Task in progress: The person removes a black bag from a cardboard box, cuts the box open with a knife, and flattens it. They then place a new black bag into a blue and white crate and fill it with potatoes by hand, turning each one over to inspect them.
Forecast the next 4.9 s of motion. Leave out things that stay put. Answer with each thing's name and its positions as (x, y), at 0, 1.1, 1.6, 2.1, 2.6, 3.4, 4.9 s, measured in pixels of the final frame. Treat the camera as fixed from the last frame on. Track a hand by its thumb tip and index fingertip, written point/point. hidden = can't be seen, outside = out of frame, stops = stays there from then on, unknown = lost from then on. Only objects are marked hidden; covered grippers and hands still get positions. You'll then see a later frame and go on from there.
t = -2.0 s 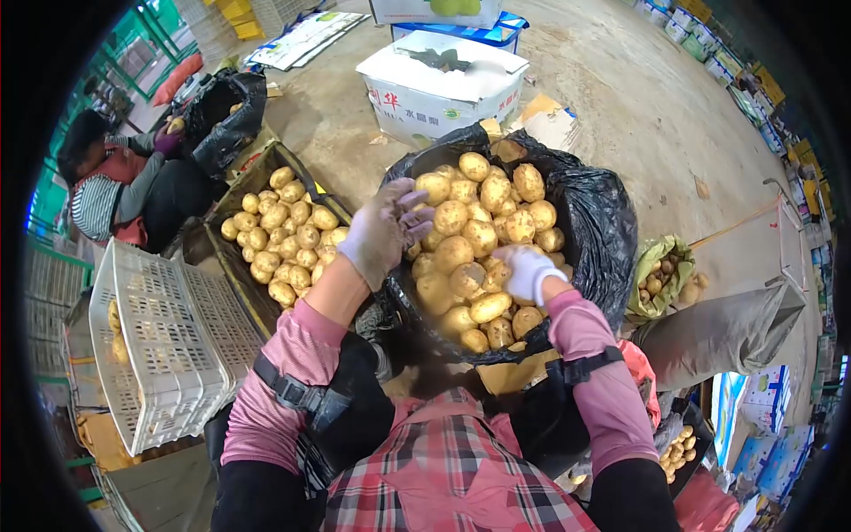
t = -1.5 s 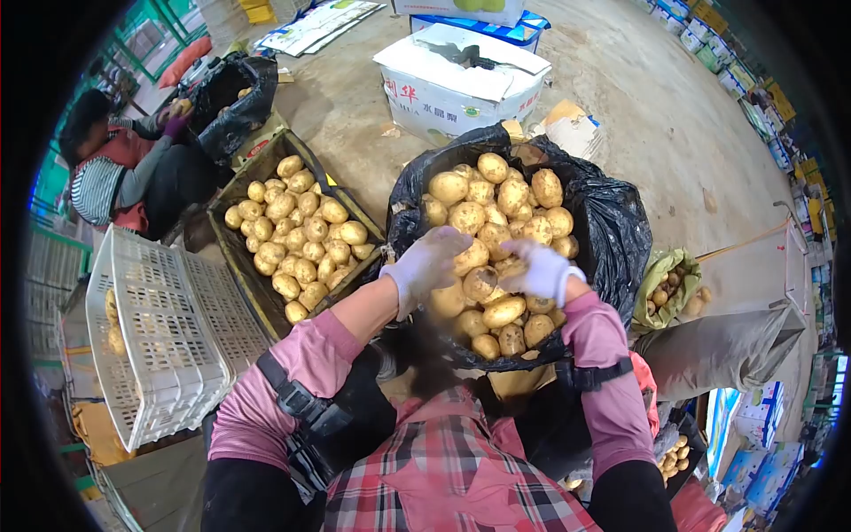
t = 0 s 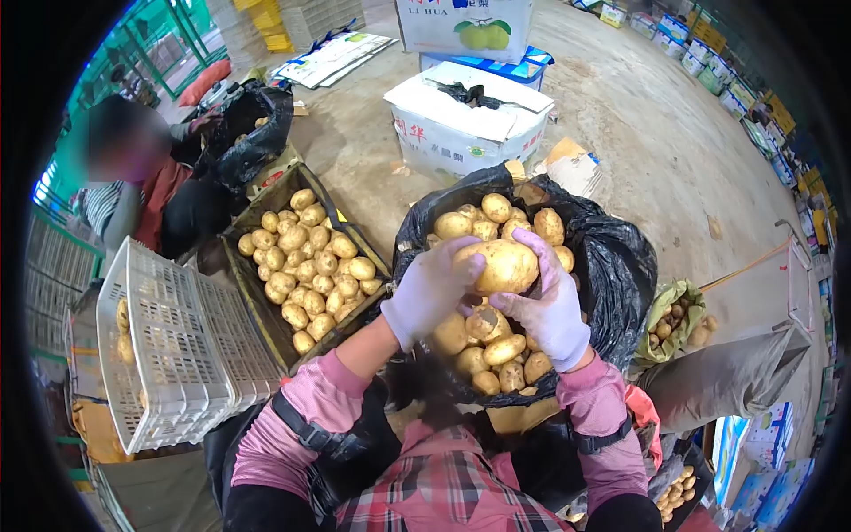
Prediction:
large oblong yellow potato: (497, 266) (506, 265) (503, 257) (489, 282) (335, 294) hidden hidden
yellow potato with dark blemish: (484, 322) (484, 322) (484, 322) (484, 322) (484, 322) (478, 323) (488, 271)
left hand: (481, 256)/(475, 246) (477, 276)/(488, 239) (467, 245)/(489, 241) (497, 303)/(485, 245) (325, 276)/(336, 285) (372, 258)/(385, 245) (486, 269)/(487, 250)
right hand: (492, 299)/(516, 233) (538, 273)/(523, 233) (501, 282)/(525, 226) (530, 259)/(507, 257) (507, 257)/(497, 256) (471, 314)/(484, 314) (528, 283)/(508, 261)

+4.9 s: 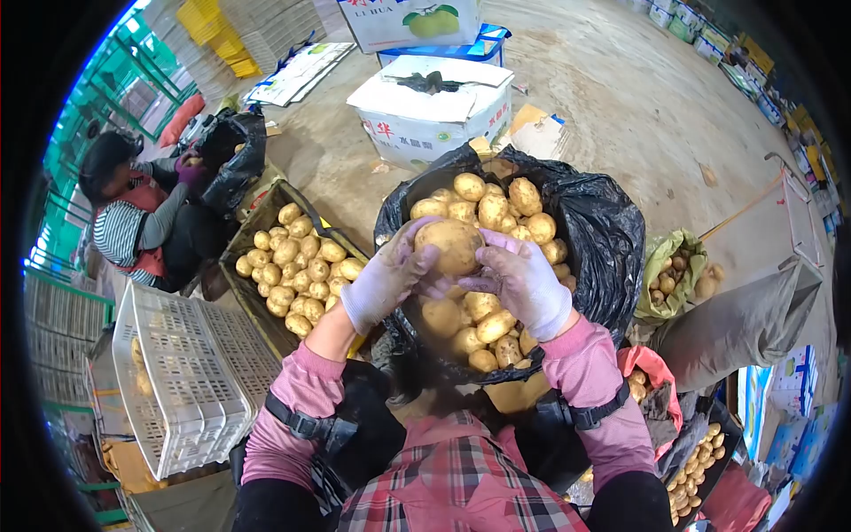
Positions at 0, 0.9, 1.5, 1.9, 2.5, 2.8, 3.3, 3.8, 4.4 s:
yellow potato with dark blemish: (448, 247) (453, 248) (449, 244) (444, 260) (438, 274) (442, 276) (447, 272) (288, 314) hidden
left hand: (434, 244)/(442, 227) (444, 258)/(446, 219) (439, 273)/(439, 214) (457, 288)/(455, 225) (451, 306)/(456, 242) (441, 303)/(456, 246) (441, 301)/(456, 245) (287, 293)/(285, 286) (331, 287)/(328, 287)
right hand: (483, 252)/(461, 234) (489, 248)/(469, 229) (616, 171)/(599, 166) (475, 254)/(461, 236) (467, 266)/(455, 248) (468, 269)/(449, 254) (473, 260)/(460, 253) (573, 194)/(556, 189) (488, 247)/(490, 235)

